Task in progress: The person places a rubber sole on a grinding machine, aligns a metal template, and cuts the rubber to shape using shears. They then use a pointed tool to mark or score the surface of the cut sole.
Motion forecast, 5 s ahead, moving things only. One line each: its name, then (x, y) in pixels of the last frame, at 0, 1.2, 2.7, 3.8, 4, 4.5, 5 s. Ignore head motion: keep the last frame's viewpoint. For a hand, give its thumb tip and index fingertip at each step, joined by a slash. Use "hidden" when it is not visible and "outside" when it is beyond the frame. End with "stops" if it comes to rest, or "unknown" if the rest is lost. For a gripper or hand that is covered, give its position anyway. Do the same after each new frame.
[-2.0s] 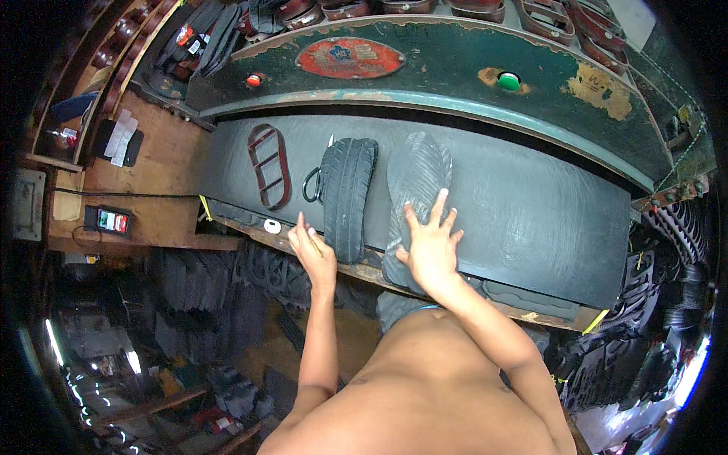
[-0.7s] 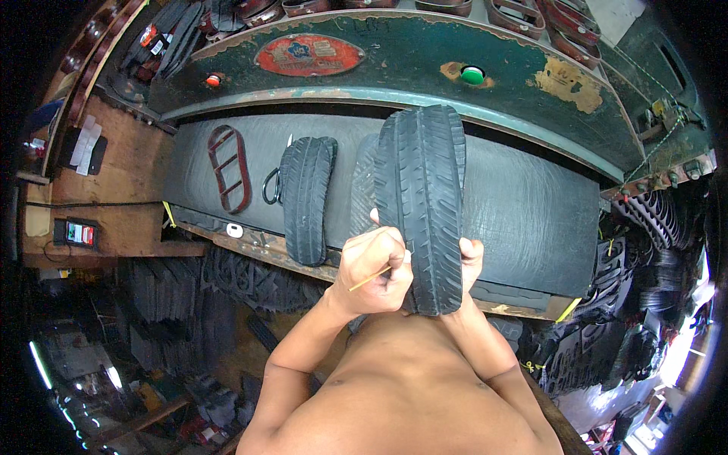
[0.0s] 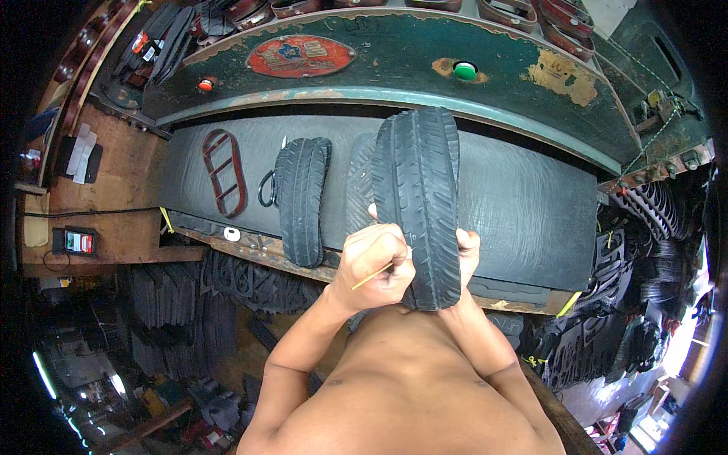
thin yellow marking pen: (373, 275) (292, 256) (362, 275) (341, 270) (325, 268) (292, 263) (266, 259)
black tire-tread sole: (419, 207) (357, 192) (292, 197) (292, 197) (292, 197) hidden hidden
black tire-tread sole: hidden (416, 213) (399, 210) (400, 216) (393, 209) (282, 201) (282, 201)
black tire-tread sole: hidden hidden hidden hidden hidden (375, 194) (415, 202)
left hand: (406, 247)/(392, 259) (308, 221)/(307, 210) (388, 250)/(376, 260) (372, 243)/(363, 253) (340, 229)/(343, 209) (269, 231)/(260, 220) (280, 226)/(288, 209)
right hand: (463, 228)/(393, 200) (430, 214)/(419, 189) (446, 220)/(404, 201) (432, 211)/(392, 201) (413, 216)/(410, 204) (340, 251)/(355, 214) (418, 240)/(420, 197)

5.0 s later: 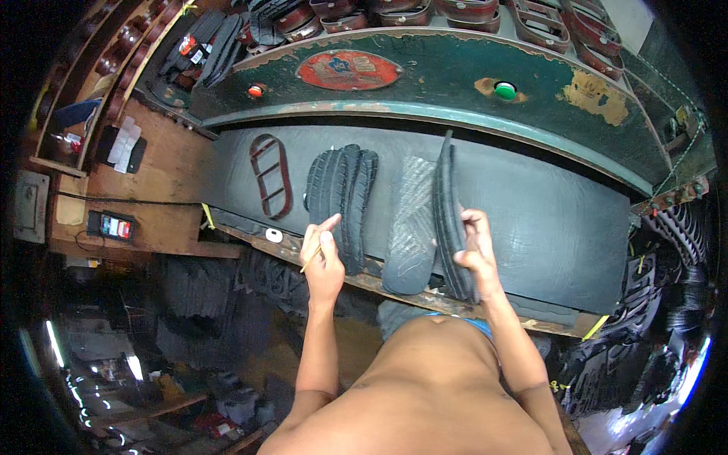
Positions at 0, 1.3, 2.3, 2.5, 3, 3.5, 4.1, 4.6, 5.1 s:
thin yellow marking pen: (309, 260) (422, 271) hidden hidden hidden (405, 282) (416, 277) (412, 284) (393, 285)
black tire-tread sole: (445, 218) (471, 226) (463, 226) (445, 217) (330, 208) stops
left hand: (325, 231)/(334, 216) (449, 253)/(440, 261) (403, 233)/(411, 217) (397, 231)/(405, 216) (308, 229)/(306, 222) (437, 263)/(419, 271) (440, 255)/(429, 268) (442, 264)/(427, 277) (429, 260)/(417, 271)
right hand: (457, 252)/(460, 212) (498, 284)/(495, 221) (490, 280)/(486, 210) (469, 284)/(472, 211) (502, 230)/(470, 206) (492, 234)/(465, 211) stops

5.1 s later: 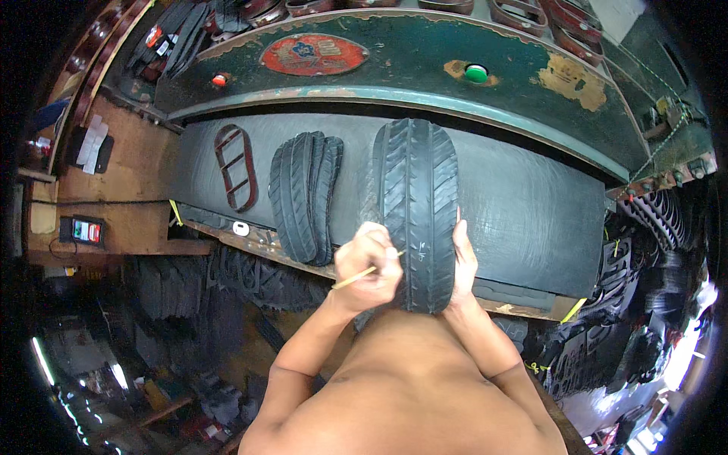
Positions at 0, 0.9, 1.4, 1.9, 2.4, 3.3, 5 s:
thin yellow marking pen: (359, 275) (312, 260) (291, 252) (379, 278) (383, 276) (358, 283) (371, 273)
black tire-tread sole: (417, 214) (292, 196) (292, 196) (292, 196) (292, 196) (292, 196) hidden
black tire-tread sole: hidden hidden (412, 212) (423, 210) (425, 212) (426, 209) (288, 195)
black tire-tread sole: hidden (385, 197) (431, 208) hidden hidden hidden (420, 206)
left hand: (397, 248)/(384, 259) (268, 225)/(257, 211) (308, 234)/(309, 222) (409, 248)/(398, 261) (411, 254)/(401, 262) (395, 257)/(390, 266) (401, 242)/(386, 256)
right hand: (460, 222)/(434, 195) (353, 249)/(367, 204) (434, 229)/(428, 181) (471, 256)/(449, 194) (464, 257)/(451, 195) (465, 256)/(441, 197) (452, 233)/(415, 224)

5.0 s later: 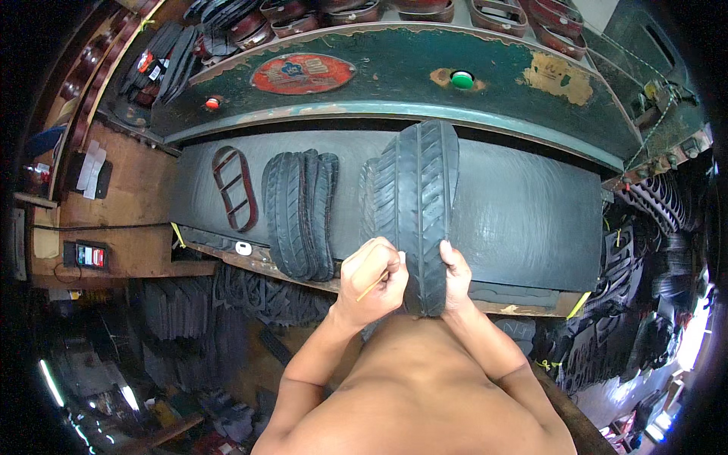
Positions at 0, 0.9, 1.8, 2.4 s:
thin yellow marking pen: (373, 286) (371, 288) (282, 289) hidden
black tire-tread sole: (417, 216) (416, 218) (317, 204) (290, 211)
left hand: (400, 253)/(387, 268) (401, 264)/(391, 275) (277, 247)/(274, 226) (246, 241)/(245, 226)
right hand: (451, 240)/(414, 234) (440, 239)/(417, 228) (340, 253)/(346, 209) (372, 258)/(372, 223)

